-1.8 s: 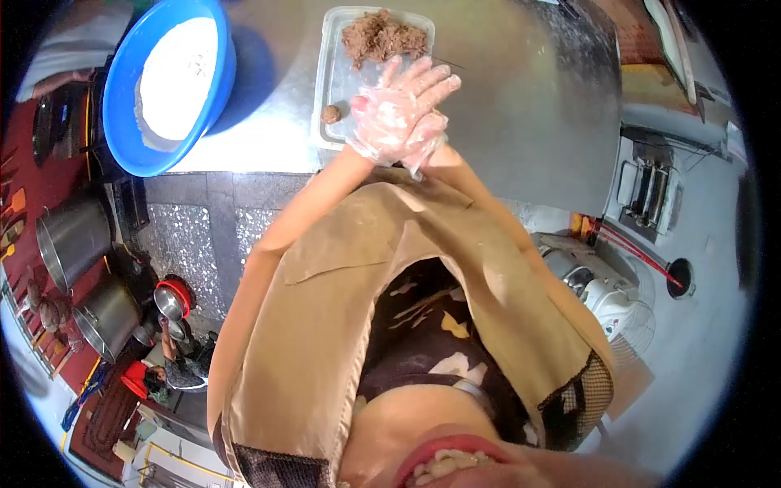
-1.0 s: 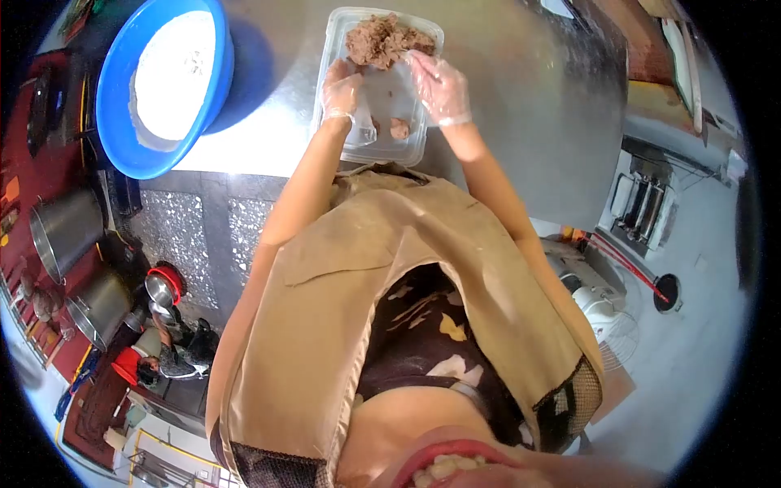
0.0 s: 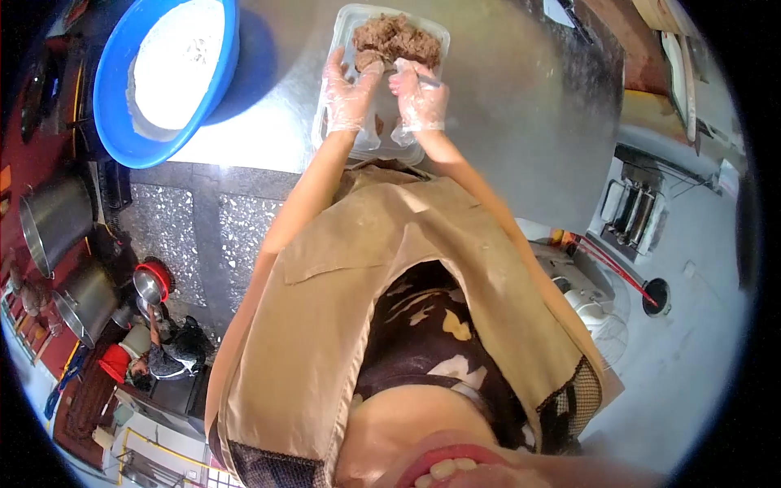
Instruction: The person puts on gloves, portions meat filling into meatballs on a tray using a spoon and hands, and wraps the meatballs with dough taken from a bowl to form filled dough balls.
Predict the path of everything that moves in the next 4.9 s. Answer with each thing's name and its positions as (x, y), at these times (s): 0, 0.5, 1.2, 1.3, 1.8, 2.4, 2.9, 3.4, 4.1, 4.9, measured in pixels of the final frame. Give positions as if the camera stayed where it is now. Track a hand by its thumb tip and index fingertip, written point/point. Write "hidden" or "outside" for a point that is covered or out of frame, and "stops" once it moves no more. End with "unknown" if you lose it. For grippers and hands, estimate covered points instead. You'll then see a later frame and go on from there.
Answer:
metal spoon: (421, 77) (446, 44) hidden hidden hidden hidden hidden (392, 69) (477, 76) (448, 94)
brown meat portion: (369, 59) (359, 73) (342, 93) (340, 95) (363, 71) (331, 76) (340, 78) (354, 66) (358, 78) (393, 63)
left hand: (373, 71)/(346, 51) (345, 61)/(355, 55) (387, 97)/(366, 102) (381, 107)/(364, 108) (368, 82)/(357, 60) (349, 80)/(340, 66) (356, 83)/(342, 66) (374, 70)/(352, 53) (352, 49)/(359, 52) (381, 63)/(377, 38)
right hand: (400, 68)/(394, 68) (454, 47)/(448, 49) (411, 78)/(414, 61) (403, 75)/(405, 60) (386, 74)/(385, 64) (416, 80)/(416, 65) (401, 90)/(402, 77) (391, 77)/(391, 77) (486, 77)/(477, 75) (454, 100)/(452, 88)

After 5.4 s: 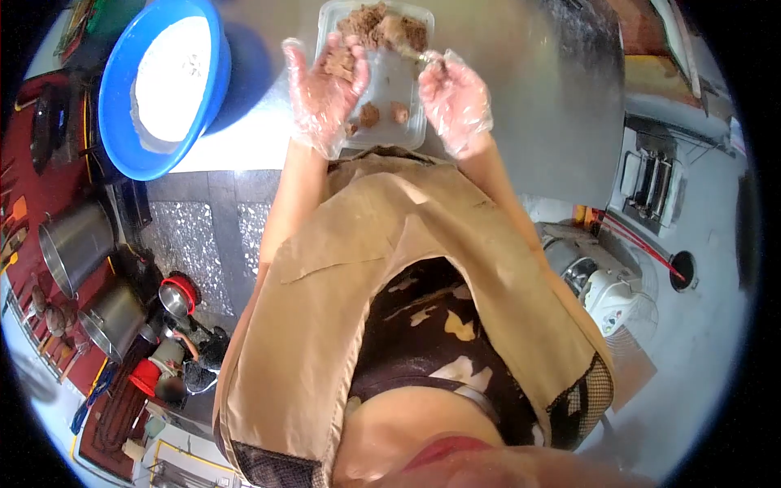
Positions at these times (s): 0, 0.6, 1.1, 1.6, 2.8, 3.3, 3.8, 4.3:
metal spoon: (430, 57) (449, 66) (417, 52) (387, 41) (386, 30) (391, 40) (395, 50) (475, 45)
brown meat portion: (340, 62) (342, 130) stops
brown meat portion: hidden hidden (345, 32) (350, 28) (339, 99) stops
brown meat portion: hidden hidden hidden hidden hidden (348, 33) (339, 38) (305, 81)
left hand: (294, 47)/(333, 40) (318, 66)/(323, 72) (349, 51)/(333, 26) (351, 38)/(334, 19) (296, 40)/(308, 52) (350, 44)/(343, 28) (347, 40)/(327, 25) (266, 58)/(300, 75)
right hand: (454, 58)/(434, 57) (453, 59)/(440, 62) (377, 35)/(378, 21) (379, 39)/(376, 39) (396, 41)/(396, 34) (369, 42)/(364, 32) (384, 42)/(376, 45) (488, 43)/(474, 46)

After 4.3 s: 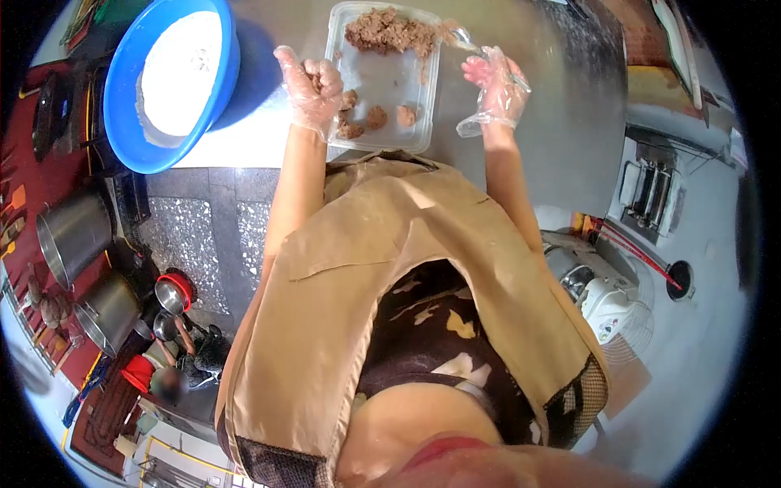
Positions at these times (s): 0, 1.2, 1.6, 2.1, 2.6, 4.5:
metal spoon: (483, 52) hidden (381, 50) (378, 52) (376, 53) (441, 28)
brown meat portion: (315, 81) hidden (374, 100) stops
round brown meatball: hidden (348, 42) (346, 44) (335, 64) (343, 63) hidden
left hand: (277, 56)/(310, 74) (358, 47)/(341, 28) (348, 51)/(328, 39) (349, 61)/(334, 53) (360, 59)/(342, 52) (421, 116)/(429, 74)
right hand: (496, 51)/(482, 53) (361, 51)/(360, 44) (382, 48)/(375, 49) (383, 52)/(381, 37) (375, 59)/(375, 54) (400, 107)/(371, 75)

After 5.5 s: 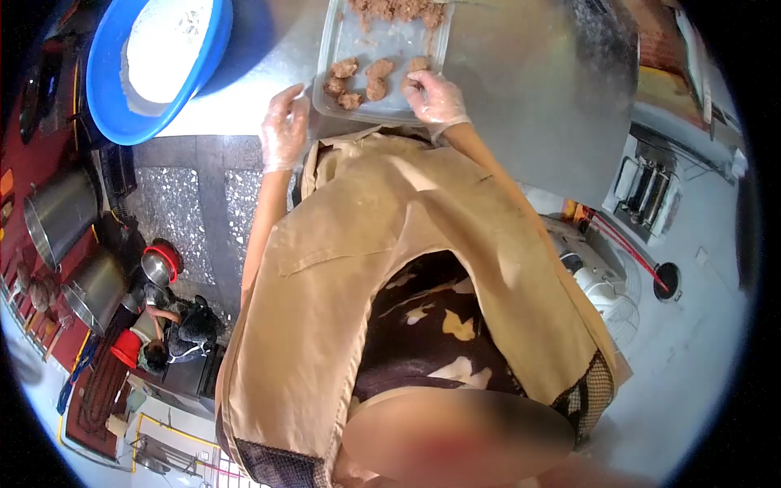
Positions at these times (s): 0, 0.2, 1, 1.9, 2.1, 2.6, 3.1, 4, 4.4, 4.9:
metal spoon: (461, 2) (461, 2) (461, 2) (461, 2) (461, 2) (461, 2) (460, 7) (457, 17) (444, 33) (481, 29)
brown meat portion: (350, 100) (350, 100) (350, 100) (350, 100) (355, 96) (340, 93) (325, 90) (337, 88) stops
brown meat portion: (381, 68) (381, 68) (381, 68) (381, 68) (381, 68) (370, 74) stops
round brown meatball: (420, 65) (420, 65) (420, 65) (408, 82) (405, 94) hidden hidden (412, 93) stops
round brown meatball: hidden hidden hidden hidden hidden hidden hidden hidden (412, 52) (372, 26)
left hand: (302, 102)/(297, 87) (327, 83)/(325, 62) (285, 73)/(260, 52) (333, 101)/(347, 87) (345, 105)/(351, 90) (355, 111)/(351, 95) (319, 103)/(307, 88) (414, 67)/(412, 50) (422, 61)/(401, 35) (399, 35)/(384, 18)
right hand: (410, 88)/(410, 87) (411, 108)/(411, 103) (353, 28)/(349, 47) (393, 86)/(403, 65) (392, 108)/(402, 73) (377, 76)/(378, 70) (386, 80)/(388, 72) (461, 32)/(458, 13) (442, 44)/(441, 30) (477, 20)/(468, 23)

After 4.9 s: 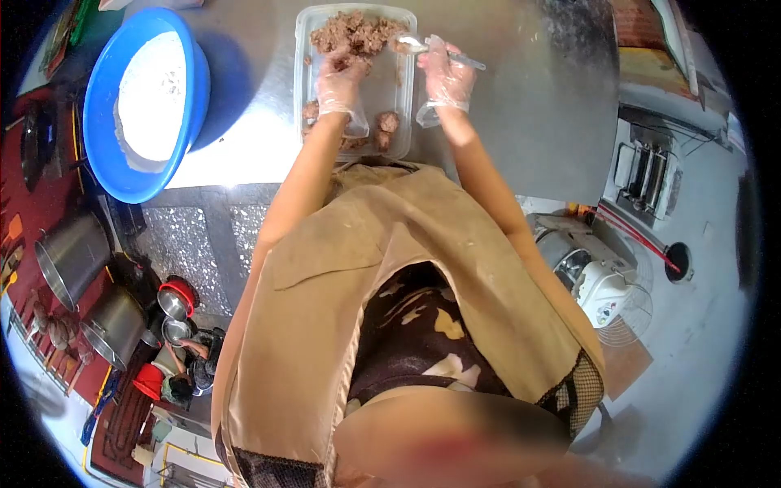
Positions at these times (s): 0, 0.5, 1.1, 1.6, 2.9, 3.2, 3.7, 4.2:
metal spoon: (439, 51) (409, 37) (409, 37) (409, 37) hidden (361, 35) (399, 35) (414, 32)
round brown meatball: (343, 61) (334, 69) hidden hidden (365, 113) stops
round brown meatball: hidden hidden hidden hidden (321, 49) (324, 46) (359, 44) (348, 46)
left hand: (368, 68)/(352, 52) (297, 41)/(326, 60) (382, 75)/(387, 29) (250, 59)/(244, 19) (331, 59)/(310, 37) (325, 57)/(300, 36) (354, 36)/(350, 27) (329, 26)/(351, 20)
right hand: (436, 41)/(429, 46) (425, 41)/(416, 39) (386, 42)/(335, 40) (359, 83)/(361, 79) (332, 48)/(330, 37) (367, 27)/(359, 38) (403, 32)/(398, 34) (441, 28)/(428, 33)

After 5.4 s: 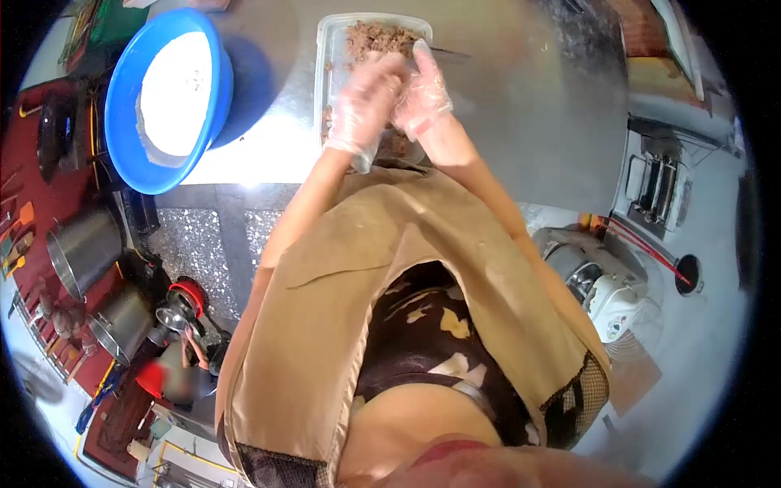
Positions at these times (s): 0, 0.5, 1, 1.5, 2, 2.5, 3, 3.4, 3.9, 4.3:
metal spoon: (447, 51) (447, 51) (435, 50) (404, 55) (404, 56) (403, 58) (403, 59) (378, 61) (361, 51) (352, 68)
brown meat portion: hidden hidden hidden hidden (349, 70) (353, 71) (349, 51) (329, 51) (287, 87) (297, 100)
left hand: (388, 76)/(396, 57) (411, 108)/(403, 58) (243, 100)/(245, 85) (346, 79)/(338, 49) (347, 83)/(335, 59) (351, 78)/(346, 61) (357, 60)/(332, 40) (347, 49)/(327, 38) (274, 65)/(284, 72) (273, 88)/(287, 87)
right hand: (421, 49)/(378, 50) (410, 75)/(367, 64) (451, 46)/(444, 58) (406, 52)/(406, 58) (387, 77)/(379, 58) (372, 81)/(367, 67) (397, 51)/(391, 56) (389, 55)/(379, 56) (378, 63)/(373, 50) (366, 84)/(358, 73)

